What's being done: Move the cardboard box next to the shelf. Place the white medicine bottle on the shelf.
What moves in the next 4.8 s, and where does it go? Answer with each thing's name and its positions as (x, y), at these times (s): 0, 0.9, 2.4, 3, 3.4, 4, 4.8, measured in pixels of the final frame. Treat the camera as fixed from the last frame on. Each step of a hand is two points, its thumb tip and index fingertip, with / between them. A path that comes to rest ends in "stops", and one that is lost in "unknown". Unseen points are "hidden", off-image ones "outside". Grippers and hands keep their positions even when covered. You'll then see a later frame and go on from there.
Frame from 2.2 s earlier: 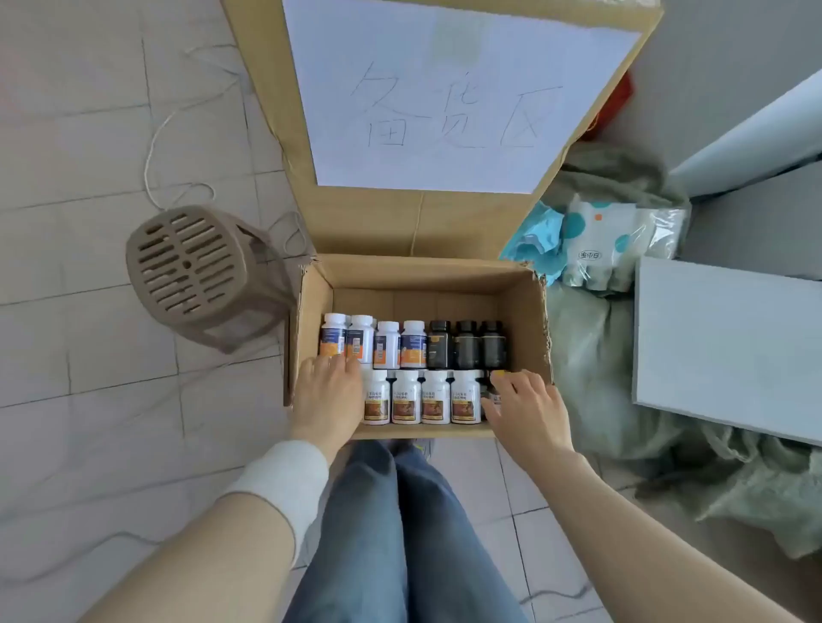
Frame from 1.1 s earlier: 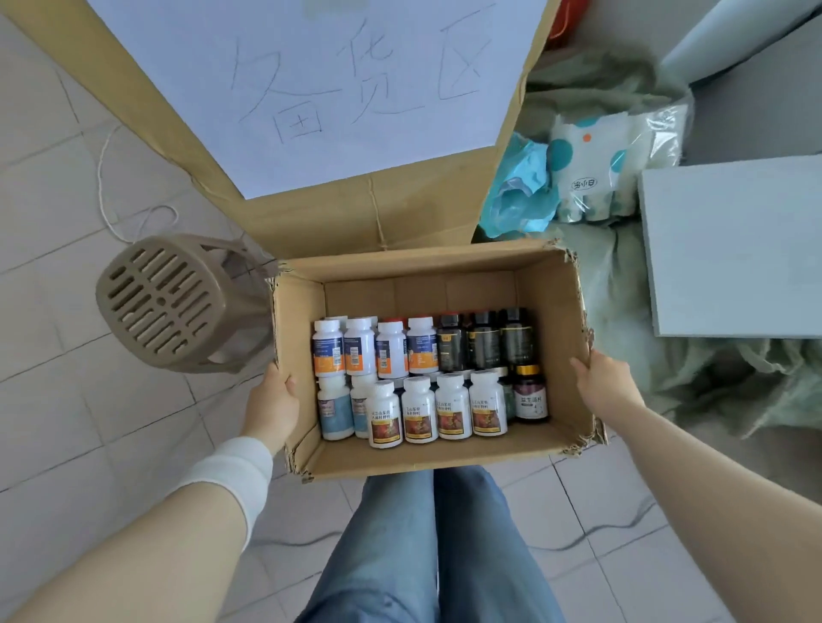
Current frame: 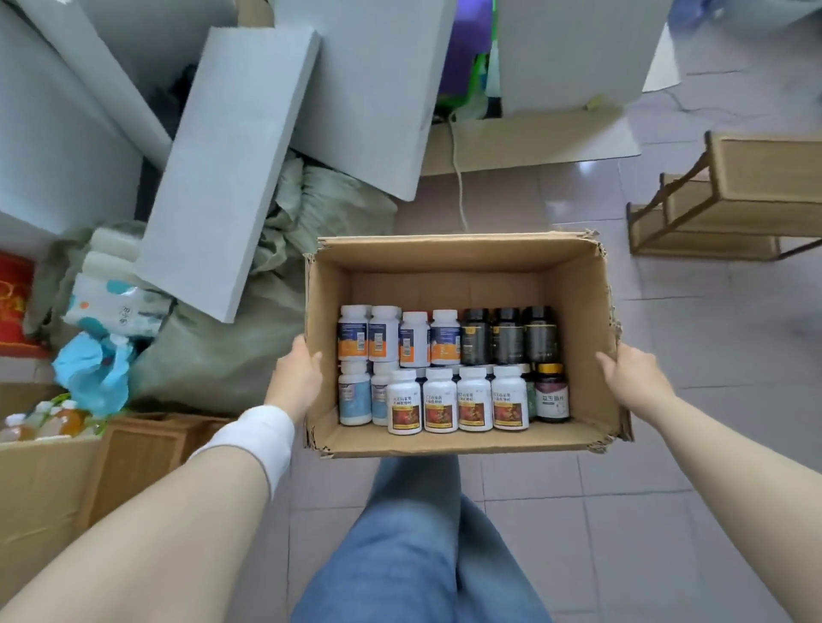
open cardboard box: (462, 344) outside outside outside stops
white bottle with brown label: (474, 399) (474, 399) (474, 399) outside outside outside outside
white bottle with brown label: (510, 398) (510, 398) (510, 398) outside outside outside outside
left hand: (316, 348)/(302, 336) (761, 132)/(738, 133) outside/(797, 122) outside outside outside unknown
right hand: (600, 349)/(608, 360) outside outside outside outside outside outside

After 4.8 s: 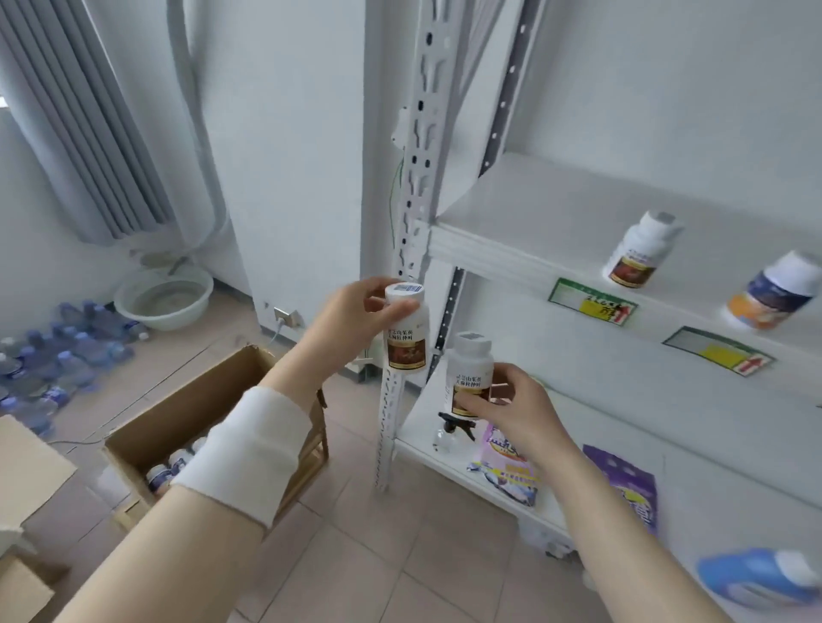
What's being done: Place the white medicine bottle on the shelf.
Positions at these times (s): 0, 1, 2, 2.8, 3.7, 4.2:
white bottle with brown label: (407, 328) (661, 118) (645, 148) stops
white bottle with brown label: (470, 375) (727, 109) (646, 171) (641, 176) stops
left hand: (414, 299)/(408, 283) (672, 111)/(665, 108) (657, 151)/(653, 145) (621, 100)/(620, 71) (144, 376)/(151, 362) (169, 455)/(163, 451)
right hand: (454, 395)/(471, 369) (677, 155)/(707, 137) (626, 189)/(650, 179) (711, 134)/(733, 105) (234, 380)/(245, 356) (220, 428)/(232, 412)

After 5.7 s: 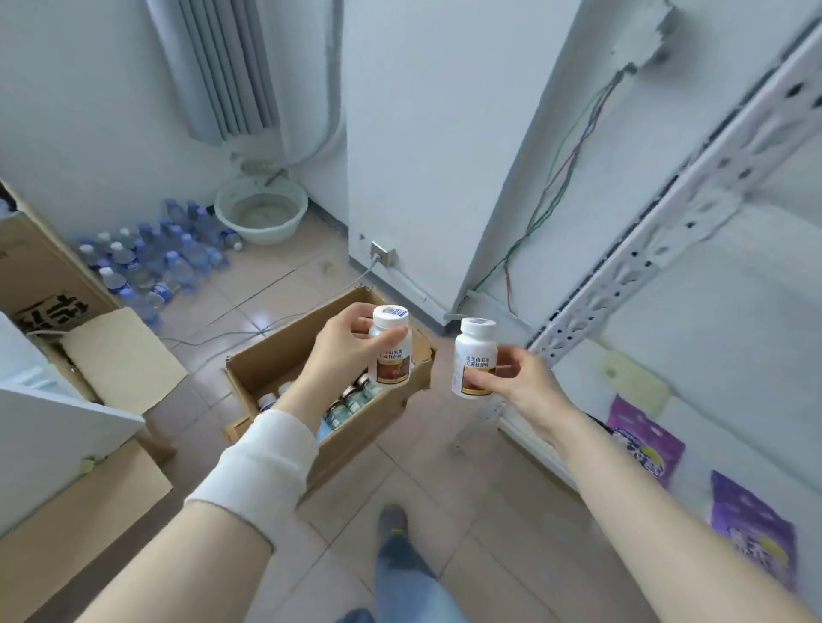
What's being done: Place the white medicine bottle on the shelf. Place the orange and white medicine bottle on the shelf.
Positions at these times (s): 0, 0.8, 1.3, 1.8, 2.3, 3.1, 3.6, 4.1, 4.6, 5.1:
white bottle with brown label: (390, 344) outside outside outside outside stops
white bottle with brown label: (474, 358) outside outside outside outside stops
orange, navy and white bottle: (314, 388) (314, 388) (314, 388) (314, 388) (314, 388) (314, 388) (314, 388) (314, 388) (318, 397) (312, 353)
orange, navy and white bottle: (331, 376) (331, 376) (331, 376) (331, 376) (331, 376) (331, 376) (331, 376) (331, 376) (334, 382) (355, 332)
left hand: (404, 327)/(391, 315) outside outside outside outside (705, 189)/(745, 164) (341, 315)/(343, 305) (313, 384)/(305, 379) (314, 375)/(308, 376) (294, 334)/(295, 332)
right hand: (461, 376)/(474, 354) outside outside outside outside outside (425, 316)/(425, 296) (355, 379)/(353, 359) (327, 383)/(323, 369) (345, 333)/(348, 317)

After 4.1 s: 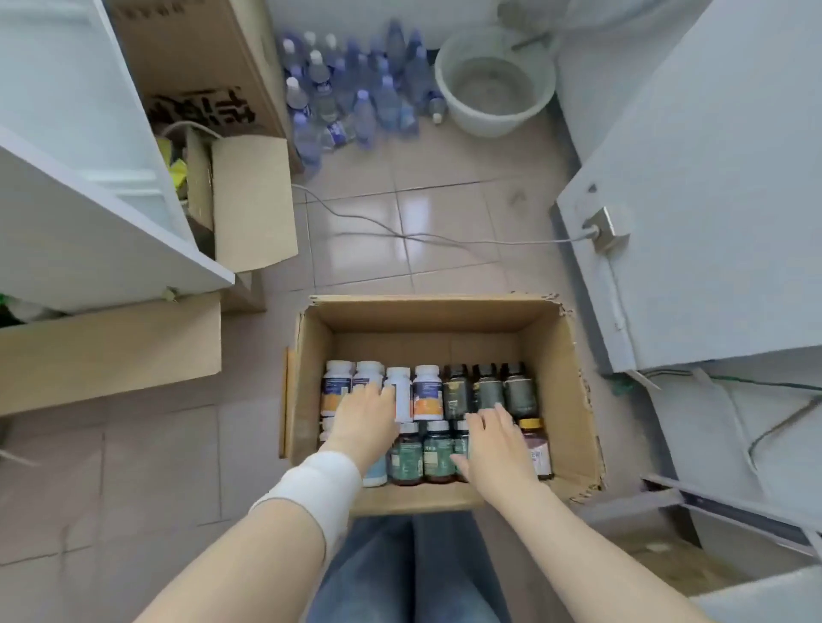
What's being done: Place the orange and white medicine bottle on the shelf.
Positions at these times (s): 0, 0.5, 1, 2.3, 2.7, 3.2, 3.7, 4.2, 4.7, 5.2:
orange, navy and white bottle: (426, 393) (427, 390) (496, 392) hidden hidden hidden hidden hidden hidden hidden
left hand: (392, 408)/(389, 386) (408, 373)/(402, 362) (401, 347)/(406, 339) unknown
right hand: (449, 447)/(466, 406) (417, 396)/(426, 364) (478, 390)/(501, 359) unknown

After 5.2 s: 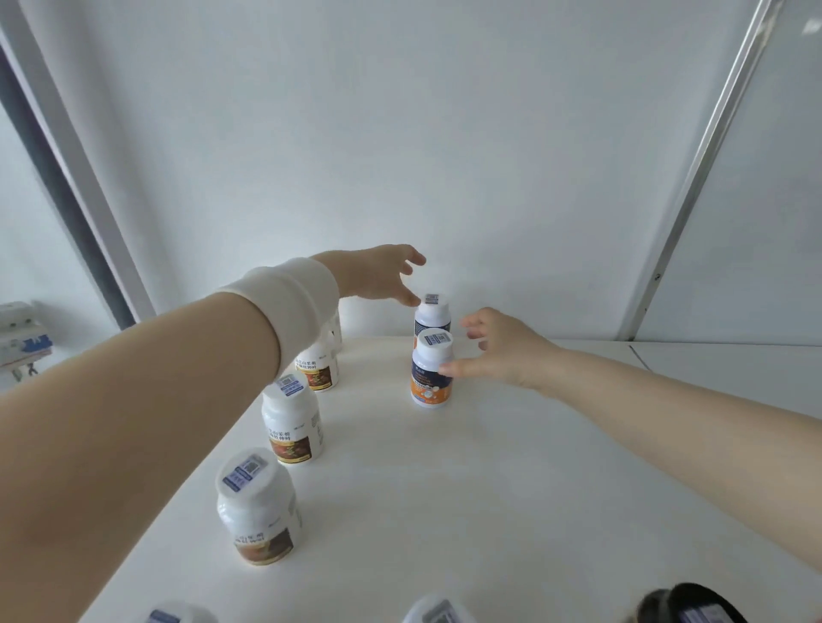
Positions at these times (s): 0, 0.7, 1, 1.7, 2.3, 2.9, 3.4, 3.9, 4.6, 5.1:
orange, navy and white bottle: hidden outside outside outside outside outside hidden hidden (350, 485) (427, 438)
orange, navy and white bottle: hidden outside outside outside outside outside outside hidden (465, 583) (422, 541)
left hand: (418, 302)/(423, 262) outside unknown
right hand: (435, 367)/(458, 319) outside unknown

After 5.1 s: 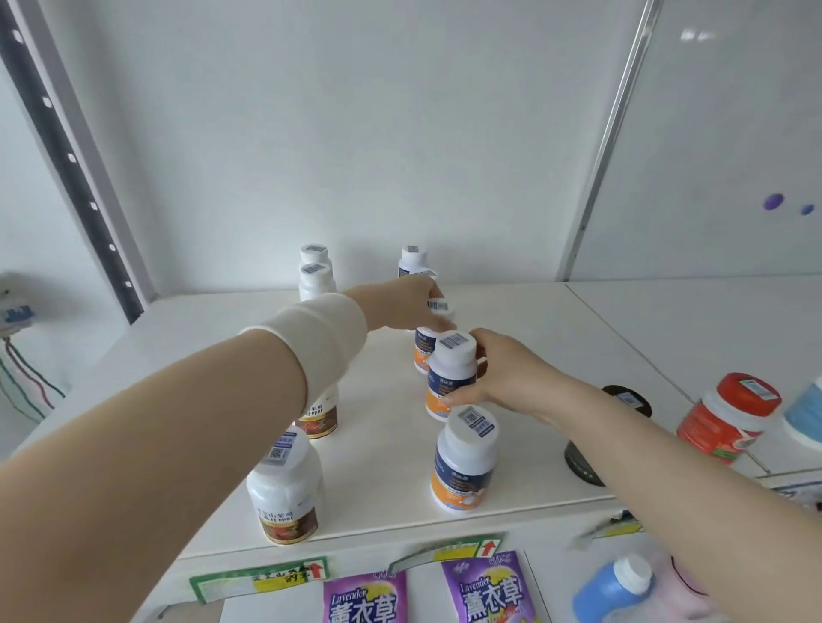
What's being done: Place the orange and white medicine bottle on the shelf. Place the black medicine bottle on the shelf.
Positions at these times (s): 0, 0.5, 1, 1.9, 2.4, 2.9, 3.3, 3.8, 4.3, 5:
black medicine bottle: outside outside outside outside outside outside outside outside outside (464, 405)
black medicine bottle: outside outside outside outside outside outside outside outside outside (677, 510)
left hand: (456, 328)/(439, 317) (444, 289)/(436, 258) (72, 409)/(100, 334) unknown
right hand: (438, 400)/(447, 357) (463, 374)/(480, 326) (231, 484)/(251, 388) outside outside outside outside outside outside (651, 581)/(591, 442)

